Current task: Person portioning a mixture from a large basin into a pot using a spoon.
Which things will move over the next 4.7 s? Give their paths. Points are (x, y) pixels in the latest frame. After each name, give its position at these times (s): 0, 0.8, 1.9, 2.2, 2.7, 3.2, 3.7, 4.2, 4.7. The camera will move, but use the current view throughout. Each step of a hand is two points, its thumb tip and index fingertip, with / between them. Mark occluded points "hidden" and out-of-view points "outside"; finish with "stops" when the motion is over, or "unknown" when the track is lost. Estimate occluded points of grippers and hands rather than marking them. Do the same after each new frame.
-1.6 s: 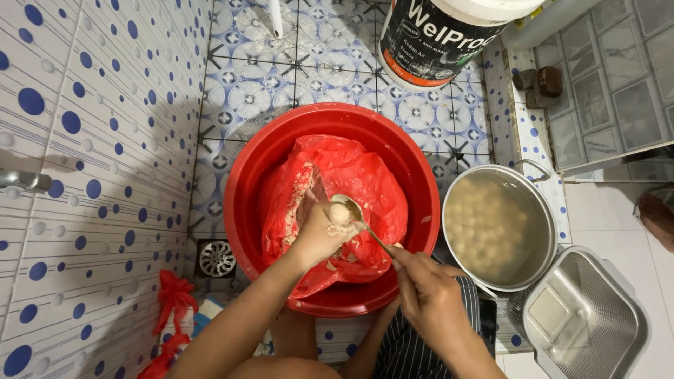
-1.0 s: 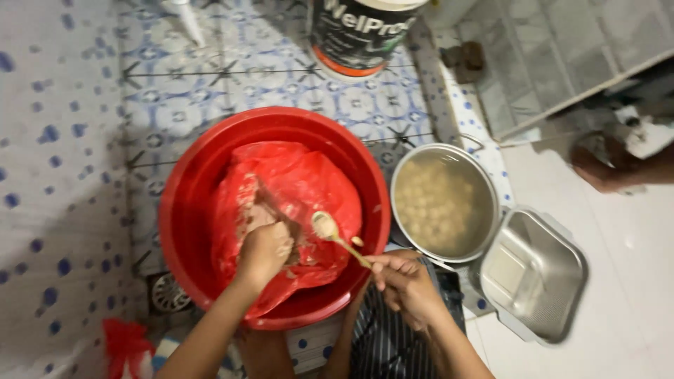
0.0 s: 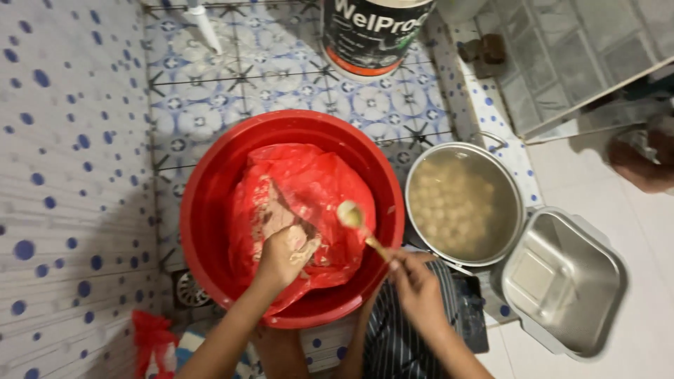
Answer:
gold metal spoon: (363, 232) (322, 262) (385, 219) (404, 216) (399, 218) (401, 217) (401, 213) stops
handful of beige meatball paste: (299, 245) (289, 241) (285, 231) (285, 230) (285, 237) (285, 236) (261, 239) (267, 246) (282, 251)
left hand: (315, 242)/(303, 248) (295, 251)/(290, 223) (299, 237)/(290, 223) (292, 239)/(298, 235) (294, 255)/(293, 248) (287, 232)/(294, 221) (245, 217)/(264, 228) (283, 228)/(267, 229) (280, 228)/(290, 226)
right hand: (394, 262)/(385, 252) (353, 302)/(344, 281) (406, 263)/(401, 245) (423, 261)/(420, 247) (418, 261)/(415, 245) (420, 256)/(418, 242) (419, 253)/(417, 239) stops

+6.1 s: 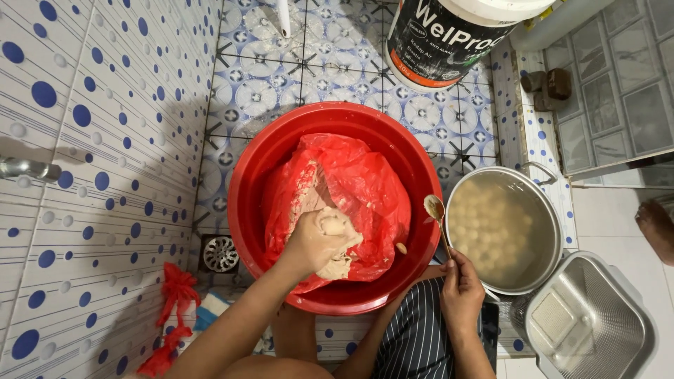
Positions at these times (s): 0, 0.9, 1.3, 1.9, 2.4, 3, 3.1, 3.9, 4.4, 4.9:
gold metal spoon: (439, 221) (438, 222) (445, 216) (370, 228) (358, 234) (368, 253) (402, 248) (516, 239) (526, 235) (489, 226)
handful of beige meatball paste: (335, 238) (334, 233) (336, 233) (339, 237) (334, 236) (334, 241) (333, 238) (335, 250) (337, 253) (312, 240)
left hand: (357, 239)/(351, 233) (363, 238)/(356, 225) (363, 242)/(341, 232) (366, 246)/(356, 237) (359, 239)/(358, 231) (342, 241)/(339, 243) (346, 239)/(334, 242) (353, 256)/(333, 261) (355, 243)/(336, 241) (327, 238)/(317, 231)
right hand: (452, 262)/(450, 250) (452, 262)/(450, 250) (451, 254)/(441, 245) (407, 278)/(400, 255) (394, 281)/(385, 257) (402, 286)/(389, 275) (430, 285)/(417, 276) (521, 259)/(521, 253) (532, 258)/(532, 250) (500, 248)/(496, 244)

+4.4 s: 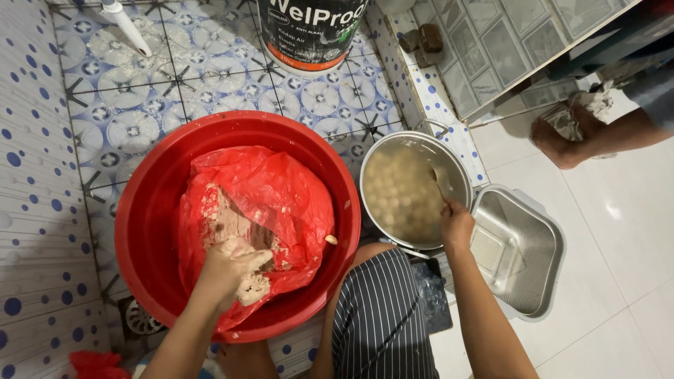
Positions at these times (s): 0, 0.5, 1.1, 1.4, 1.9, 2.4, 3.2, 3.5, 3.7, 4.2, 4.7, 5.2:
gold metal spoon: (438, 185) (404, 188) (406, 194) (375, 196) (358, 194) (356, 194) stops
handful of beige meatball paste: (249, 272) (236, 261) (218, 271) (223, 263) (214, 246) (219, 256) (240, 261) (237, 262) (247, 256) (240, 261) (237, 264) (239, 258)
left hand: (266, 254)/(243, 259) (251, 254)/(239, 250) (226, 280)/(219, 269) (237, 270)/(220, 268) (170, 220)/(198, 239) (236, 237)/(226, 233) (253, 246)/(255, 239) (260, 245)/(244, 258) (242, 231)/(239, 248) (265, 256)/(254, 248) (253, 245)/(252, 259) (264, 254)/(255, 248)
right hand: (448, 205)/(447, 198) (418, 206)/(415, 202) (418, 219)/(414, 213) (389, 231)/(385, 221) (375, 228)/(371, 216) (373, 227)/(368, 217) (372, 227)/(368, 215) stops

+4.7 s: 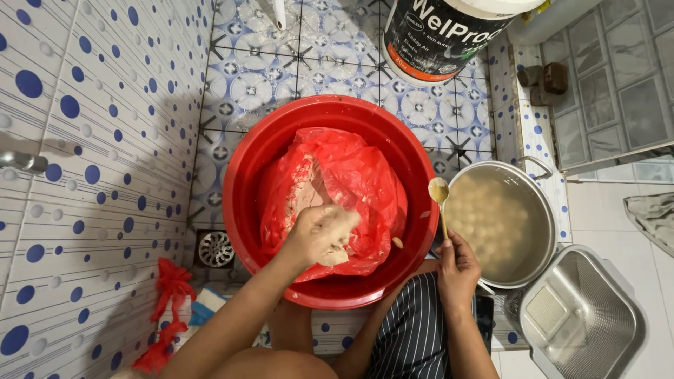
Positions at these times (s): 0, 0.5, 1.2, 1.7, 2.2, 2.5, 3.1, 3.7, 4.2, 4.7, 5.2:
gold metal spoon: (441, 205) (441, 205) (419, 208) (366, 223) (353, 233) (358, 244) (513, 231) (445, 221) (367, 264) (377, 254) (391, 215)
handful of beige meatball paste: (334, 236) (334, 231) (334, 228) (331, 231) (332, 233) (328, 236) (328, 240) (345, 239) (338, 235) (326, 221) (314, 222)
left hand: (354, 224)/(347, 236) (356, 236)/(351, 227) (355, 230)/(356, 216) (362, 234)/(345, 236) (348, 233)/(340, 224) (348, 232)/(347, 230) (343, 242)/(332, 246) (364, 232)/(349, 234) (347, 225)/(348, 218) (346, 225)/(342, 216) (321, 208)/(314, 216)
right hand: (451, 242)/(449, 230) (450, 241)/(449, 230) (436, 248)/(432, 233) (401, 272)/(395, 250) (383, 274)/(375, 255) (392, 274)/(380, 266) (519, 259)/(515, 254) (459, 256)/(449, 255) (389, 286)/(376, 277) (402, 285)/(390, 274) (404, 246)/(398, 237)

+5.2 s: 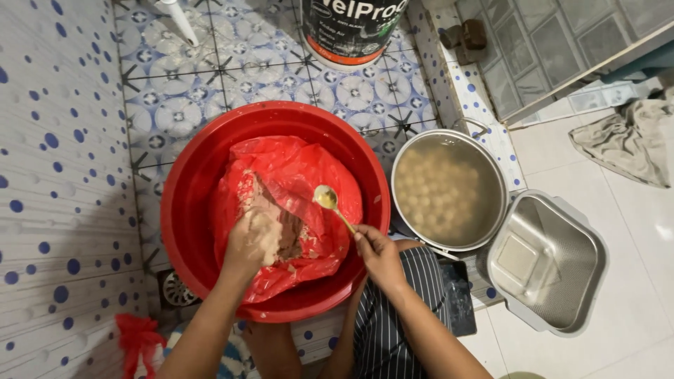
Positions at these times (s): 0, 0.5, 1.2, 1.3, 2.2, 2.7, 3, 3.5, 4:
gold metal spoon: (336, 210) (334, 211) (334, 210) (334, 210) (333, 209) (333, 209) (335, 211) (299, 226) (287, 242)
handful of beige meatball paste: (264, 236) (272, 239) (278, 242) (276, 241) (270, 239) (268, 241) (270, 247) (278, 242) (277, 245)
left hand: (267, 220)/(264, 230) (272, 224)/(278, 231) (285, 226)/(288, 227) (294, 232)/(291, 225) (298, 238)/(290, 223) (294, 235)/(283, 242) (297, 232)/(290, 234) (307, 244)/(292, 240) (304, 241)/(300, 237)
right hand: (355, 237)/(348, 229) (352, 235)/(345, 227) (352, 235)/(346, 228) (353, 235)/(346, 227) (351, 233)/(345, 226) (352, 233)/(346, 226) (355, 238)/(349, 228) (339, 265)/(327, 245) (324, 276)/(312, 258)

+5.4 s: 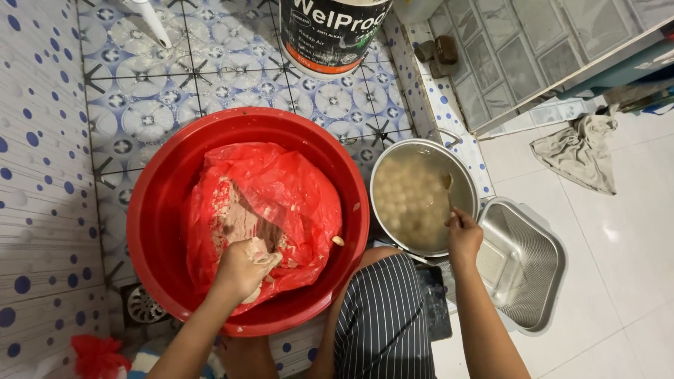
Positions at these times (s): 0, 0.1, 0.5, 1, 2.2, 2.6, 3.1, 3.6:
gold metal spoon: (449, 194) (434, 189) (306, 257) (302, 275) (308, 224) stops
handful of beige meatball paste: (259, 259) (259, 259) (257, 264) (265, 255) (242, 245) (240, 246) (243, 243) (236, 241)
left hand: (276, 258)/(263, 266) (277, 255)/(262, 266) (265, 233)/(246, 243) (290, 265)/(282, 248) (236, 226)/(246, 226) (246, 231)/(243, 244) (266, 236)/(262, 230) (255, 229)/(244, 242)
right hand: (453, 215)/(452, 212) (444, 216)/(442, 212) (338, 280)/(329, 278) (321, 286)/(309, 289) (327, 248)/(318, 241) stops

